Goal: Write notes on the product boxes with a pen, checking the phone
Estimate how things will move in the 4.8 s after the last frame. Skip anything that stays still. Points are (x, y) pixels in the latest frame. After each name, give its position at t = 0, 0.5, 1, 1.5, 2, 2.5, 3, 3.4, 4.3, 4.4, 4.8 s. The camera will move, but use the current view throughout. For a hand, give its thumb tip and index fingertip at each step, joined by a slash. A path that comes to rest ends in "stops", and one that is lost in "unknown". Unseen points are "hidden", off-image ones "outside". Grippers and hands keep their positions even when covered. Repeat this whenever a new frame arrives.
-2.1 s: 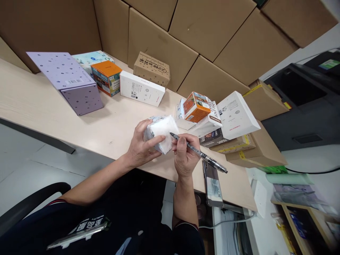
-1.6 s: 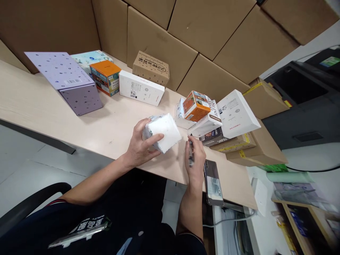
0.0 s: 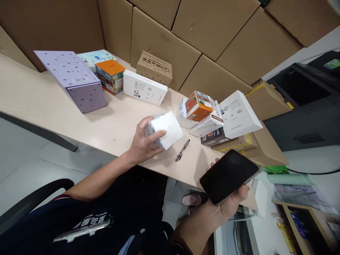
smartphone: hidden (181, 169) (172, 160) (173, 157) (185, 159) (212, 173) (210, 172) (216, 182) stops
white and blue tissue pack: (165, 130) (160, 132) (154, 128) (153, 128) (158, 131) (159, 131) (168, 141) (167, 140) (168, 117) (169, 113) (175, 104)
flat white power bank box: (145, 89) (145, 89) (145, 89) (145, 89) (145, 89) (145, 89) (145, 89) (145, 89) (138, 96) (137, 101) (146, 118)
left hand: (161, 143)/(165, 132) (163, 144)/(166, 134) (162, 145)/(165, 136) (163, 144)/(165, 137) (164, 146)/(166, 137) (163, 146)/(168, 138) (166, 153)/(175, 139) (160, 146)/(171, 121) (133, 110)/(125, 93) (131, 113)/(122, 94) (134, 122)/(132, 111)

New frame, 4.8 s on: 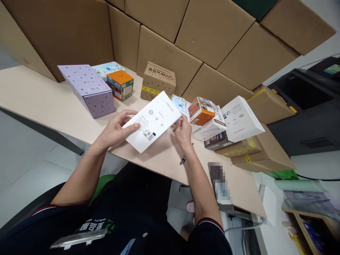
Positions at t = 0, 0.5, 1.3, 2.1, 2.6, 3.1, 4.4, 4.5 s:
black pen: (183, 160) (183, 160) (183, 160) (186, 155) (195, 149) (213, 153) (206, 155) (204, 155)
flat white power bank box: (152, 122) (164, 134) (166, 131) (165, 137) (164, 139) (170, 136) (173, 143) (173, 141)
left hand: (142, 126)/(140, 116) (148, 118)/(145, 111) (149, 131)/(147, 119) (146, 137)/(151, 131) (149, 139)/(144, 116) (151, 141)/(152, 129) (158, 148)/(159, 138) (159, 147)/(159, 138)
right hand: (177, 116)/(175, 116) (183, 133)/(181, 129) (183, 142)/(184, 132) (195, 150)/(188, 150) (199, 148)/(195, 146) (204, 142)/(207, 142) (189, 146)/(187, 147) (188, 145)/(186, 146)

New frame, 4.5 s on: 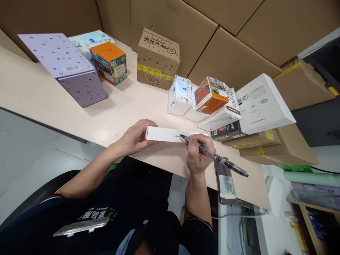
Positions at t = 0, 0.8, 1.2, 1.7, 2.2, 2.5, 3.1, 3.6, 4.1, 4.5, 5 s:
black pen: (211, 154) (206, 151) (240, 170) (198, 150) (202, 153) stops
smartphone: (226, 181) (226, 181) (226, 181) (226, 181) (225, 174) (224, 174) (216, 179) (178, 166) (175, 166) (172, 166) (178, 167)
flat white power bank box: (173, 135) (173, 134) (177, 133) (175, 130) (175, 129) (175, 129) (173, 126) (162, 127) stops
left hand: (157, 141)/(157, 130) (156, 140)/(157, 130) (155, 139)/(155, 129) (154, 138)/(152, 124) (153, 137)/(150, 127) (154, 137)/(151, 126) (151, 132)/(151, 122) (152, 134)/(152, 125) stops
right hand: (191, 140)/(189, 141) (188, 136)/(186, 139) (225, 142)/(222, 141) (204, 148)/(201, 139) (215, 173)/(235, 172) (216, 173)/(233, 171) (227, 177)/(203, 153) (191, 151)/(165, 147) (191, 151)/(163, 146) (190, 152)/(165, 145) (194, 155)/(167, 146)

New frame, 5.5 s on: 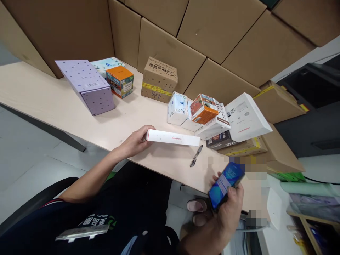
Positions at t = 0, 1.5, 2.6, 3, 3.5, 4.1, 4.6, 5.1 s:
flat white power bank box: (174, 138) (171, 142) (179, 135) (167, 124) (168, 103) (167, 99) stops
brown dotted carton with yellow tape: (159, 80) (160, 80) (142, 103) (123, 107) (123, 107) (147, 125) (163, 145) (166, 149)
left hand: (153, 141)/(155, 133) (155, 94)/(157, 71) (150, 123)/(155, 105) (129, 137)/(133, 114) (124, 137)/(126, 116) (135, 147)/(139, 137) (132, 152)/(133, 160) (133, 152)/(140, 144)
right hand: (228, 184)/(229, 175) (176, 160)/(182, 159) (180, 154)/(188, 156) (163, 141)/(175, 128) (164, 117)/(173, 108) (171, 143)/(165, 130) (181, 170)/(186, 158) (200, 184)/(188, 163)

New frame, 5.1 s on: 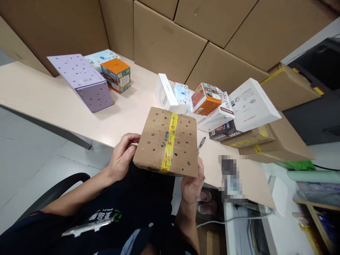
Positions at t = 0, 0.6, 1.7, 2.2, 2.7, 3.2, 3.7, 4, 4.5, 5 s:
black pen: (201, 145) (201, 145) (201, 145) (201, 145) (198, 147) (207, 145) (209, 138) (200, 124) (199, 127) (197, 128)
brown dotted carton with yellow tape: (166, 142) (158, 143) (160, 139) (146, 129) (137, 123) (140, 122) (151, 128) stops
left hand: (133, 147)/(140, 139) (126, 142)/(125, 129) (124, 154)/(128, 123) unknown
right hand: (203, 175)/(190, 155) (200, 179)/(189, 157) (191, 177)/(184, 150) unknown

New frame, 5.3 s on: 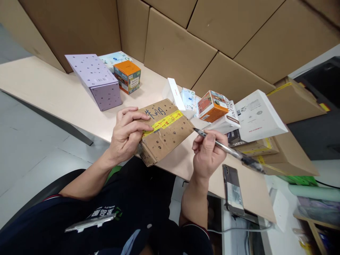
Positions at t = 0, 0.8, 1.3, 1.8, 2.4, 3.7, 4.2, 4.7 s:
black pen: (227, 149) (197, 161) stops
smartphone: (233, 189) (231, 178) (226, 181) (217, 181) (193, 179) (181, 166) (216, 177) (234, 183)
left hand: (143, 126)/(151, 132) (142, 126)/(153, 130) (142, 126)/(152, 130) (140, 127)/(152, 131) (140, 127)/(151, 131) (141, 128)/(152, 132) (140, 130)/(150, 127) (162, 168)/(165, 141)
right hand: (210, 136)/(204, 134) (218, 174)/(236, 169) (220, 182)/(236, 178) unknown

